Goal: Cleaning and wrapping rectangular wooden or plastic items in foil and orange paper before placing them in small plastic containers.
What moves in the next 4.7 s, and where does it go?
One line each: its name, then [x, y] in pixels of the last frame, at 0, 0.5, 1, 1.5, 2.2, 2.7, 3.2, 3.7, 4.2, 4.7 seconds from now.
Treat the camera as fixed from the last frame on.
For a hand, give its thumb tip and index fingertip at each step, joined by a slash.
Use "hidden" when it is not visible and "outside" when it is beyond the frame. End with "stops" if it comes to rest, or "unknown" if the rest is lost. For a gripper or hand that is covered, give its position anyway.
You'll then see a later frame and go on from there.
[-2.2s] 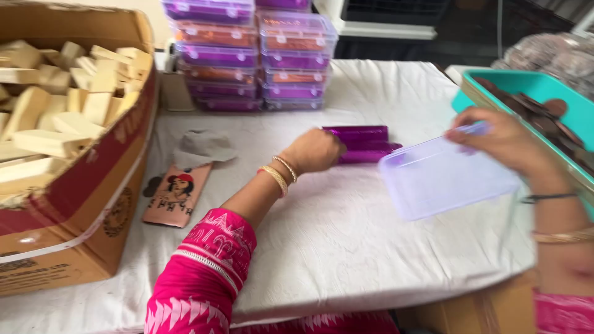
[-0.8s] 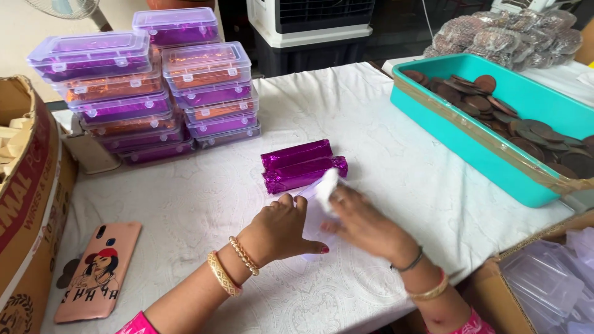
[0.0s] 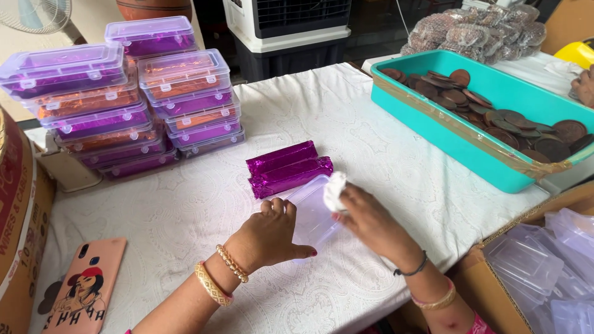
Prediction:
clear lilac hinged plastic box: [306, 213] [341, 213] [339, 213] [321, 213] [341, 230] [360, 236] [333, 212] stops
white wiping cloth: [334, 192] [375, 188] [370, 185] [362, 183] [350, 242] [310, 230] [357, 203] [334, 246] [319, 239] [334, 228]
left hand: [315, 259]/[282, 206] [329, 242]/[318, 205] [320, 218]/[316, 208] [272, 189]/[286, 186] [300, 203]/[304, 191] [316, 224]/[320, 193] [295, 201]/[294, 186] [289, 206]/[295, 186] [300, 204]/[298, 184] [321, 233]/[327, 227]
right hand: [330, 222]/[328, 197] [396, 184]/[384, 170] [371, 199]/[383, 170] [355, 223]/[375, 171] [360, 237]/[352, 222] [328, 246]/[317, 227] [373, 217]/[373, 210] [345, 259]/[343, 260] [332, 240]/[339, 242] [346, 230]/[344, 213]

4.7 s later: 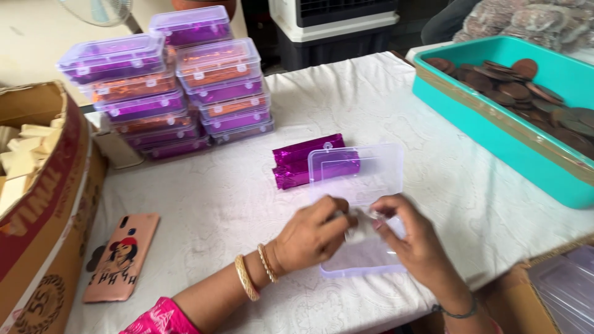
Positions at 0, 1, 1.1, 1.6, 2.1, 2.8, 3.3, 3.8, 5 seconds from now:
clear lilac hinged plastic box: [360, 210] [363, 215] [364, 215] [384, 195] [383, 196] [380, 196] [379, 196] [372, 192] [376, 191]
white wiping cloth: [360, 225] [185, 179] stops
purple foil-wrapped bar: [308, 149] [308, 149] [308, 149] [308, 149] [308, 154] [308, 151] [280, 129] [370, 210] [378, 207]
left hand: [344, 229]/[351, 224] [238, 152]/[234, 147] [268, 160]/[262, 150] [283, 164]/[285, 154] [313, 157]/[304, 145] [311, 162]/[305, 148] [284, 134]/[276, 121] [373, 220]/[370, 203] [376, 221]/[370, 201]
right hand: [371, 229]/[370, 211] [388, 215]/[400, 186] [393, 214]/[399, 187] [419, 195]/[423, 178] [419, 198]/[423, 180] [415, 197]/[418, 181] [415, 197]/[419, 182] [415, 185]/[418, 178] [389, 212]/[401, 199]

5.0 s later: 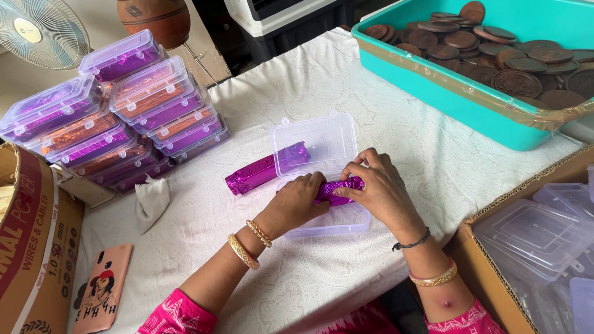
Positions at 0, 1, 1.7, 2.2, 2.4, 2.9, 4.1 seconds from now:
clear lilac hinged plastic box: [319, 178] [319, 178] [318, 178] [318, 177] [317, 178] [308, 173] [259, 152]
purple foil-wrapped bar: [326, 193] [322, 193] [318, 192] [254, 159] stops
purple foil-wrapped bar: [267, 169] [267, 169] [267, 169] [270, 164] [270, 165] [237, 152] [258, 142]
left hand: [328, 206]/[320, 188] [313, 209]/[306, 186] [290, 179]/[282, 170] [265, 183]/[252, 161] [264, 182]/[252, 166] [235, 169]/[222, 161] [250, 161]/[248, 153]
right hand: [336, 196]/[346, 181] [338, 192]/[350, 180] [346, 195]/[353, 179] [354, 188]/[354, 165] [351, 182]/[353, 167] [349, 177]/[341, 163] [283, 121]/[282, 93]

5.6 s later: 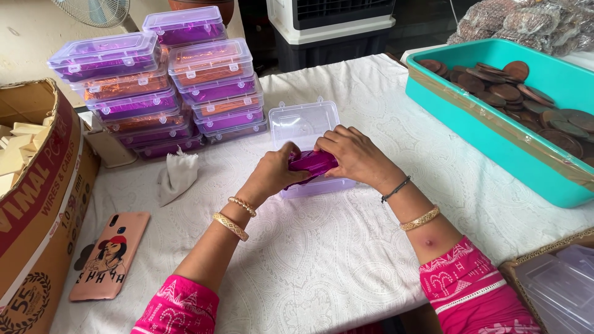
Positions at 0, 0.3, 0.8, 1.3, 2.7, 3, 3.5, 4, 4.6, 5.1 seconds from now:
clear lilac hinged plastic box: [311, 152] [311, 152] [311, 152] [311, 152] [311, 152] [311, 152] [311, 152] [311, 152] [312, 154] [318, 167]
purple foil-wrapped bar: [312, 166] [315, 168] [317, 171] stops
left hand: [309, 176]/[298, 159] [307, 180]/[297, 161] [305, 178]/[297, 168] [304, 180]/[298, 174] [290, 172]/[286, 173] [295, 170]/[292, 161] [295, 171]/[290, 166] [295, 167]/[290, 161] [274, 139]/[268, 139] [260, 143]/[276, 150]
right hand: [326, 178]/[320, 151] [327, 181]/[323, 157] [329, 183]/[326, 161] [332, 181]/[324, 166] [348, 155]/[343, 146] [343, 159]/[333, 149] [340, 155]/[333, 148] [346, 137]/[351, 124] [366, 115]/[346, 114] [367, 114]/[337, 139]

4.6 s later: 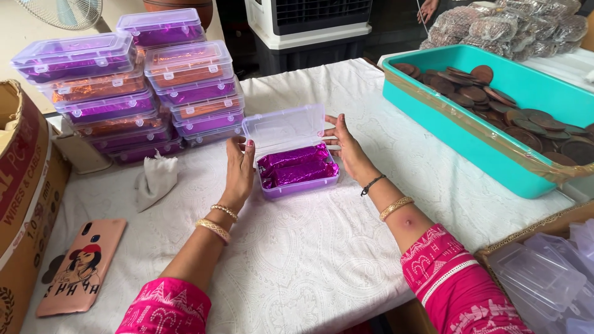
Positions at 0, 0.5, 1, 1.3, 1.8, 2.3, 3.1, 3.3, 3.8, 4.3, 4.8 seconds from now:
clear lilac hinged plastic box: [291, 155] [297, 167] [295, 169] [295, 167] [296, 165] stops
left hand: [253, 140]/[248, 141] [239, 145]/[257, 152] [264, 152]/[262, 153] [271, 157]/[264, 153] [280, 190]/[283, 160] [285, 186]/[283, 176] [273, 161]/[265, 151] [273, 170]/[268, 163] [283, 189]/[276, 175] stops
right hand: [343, 117]/[324, 116] [343, 115]/[316, 141] [319, 153]/[326, 154] [318, 163]/[320, 148] [331, 134]/[327, 132] [336, 123]/[337, 140] [334, 126]/[338, 152] [330, 145]/[327, 160] [320, 165]/[330, 174] [320, 164]/[330, 170] [320, 170]/[331, 169]

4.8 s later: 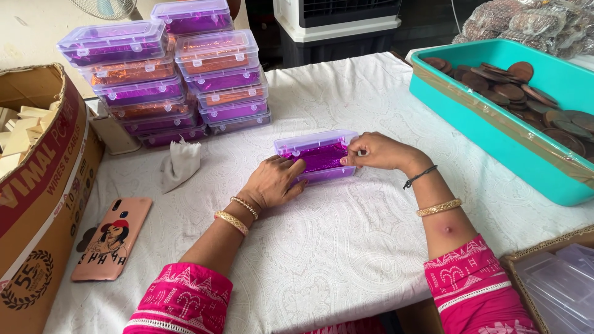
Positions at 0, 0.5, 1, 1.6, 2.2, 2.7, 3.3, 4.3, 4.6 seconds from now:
left hand: [306, 182]/[296, 172] [300, 183]/[291, 174] [292, 159]/[285, 150] [286, 154]/[274, 143] [281, 153]/[279, 134] [312, 179]/[310, 140] [303, 172]/[310, 148] [306, 174]/[308, 156] [210, 71]/[180, 22]
right hand: [344, 166]/[354, 166] [349, 166]/[357, 170] [360, 124]/[370, 149] [344, 162]/[352, 157] [332, 140]/[343, 133] [349, 134]/[356, 128] [346, 132]/[349, 133] [337, 143]/[346, 137] [337, 145]/[345, 139]

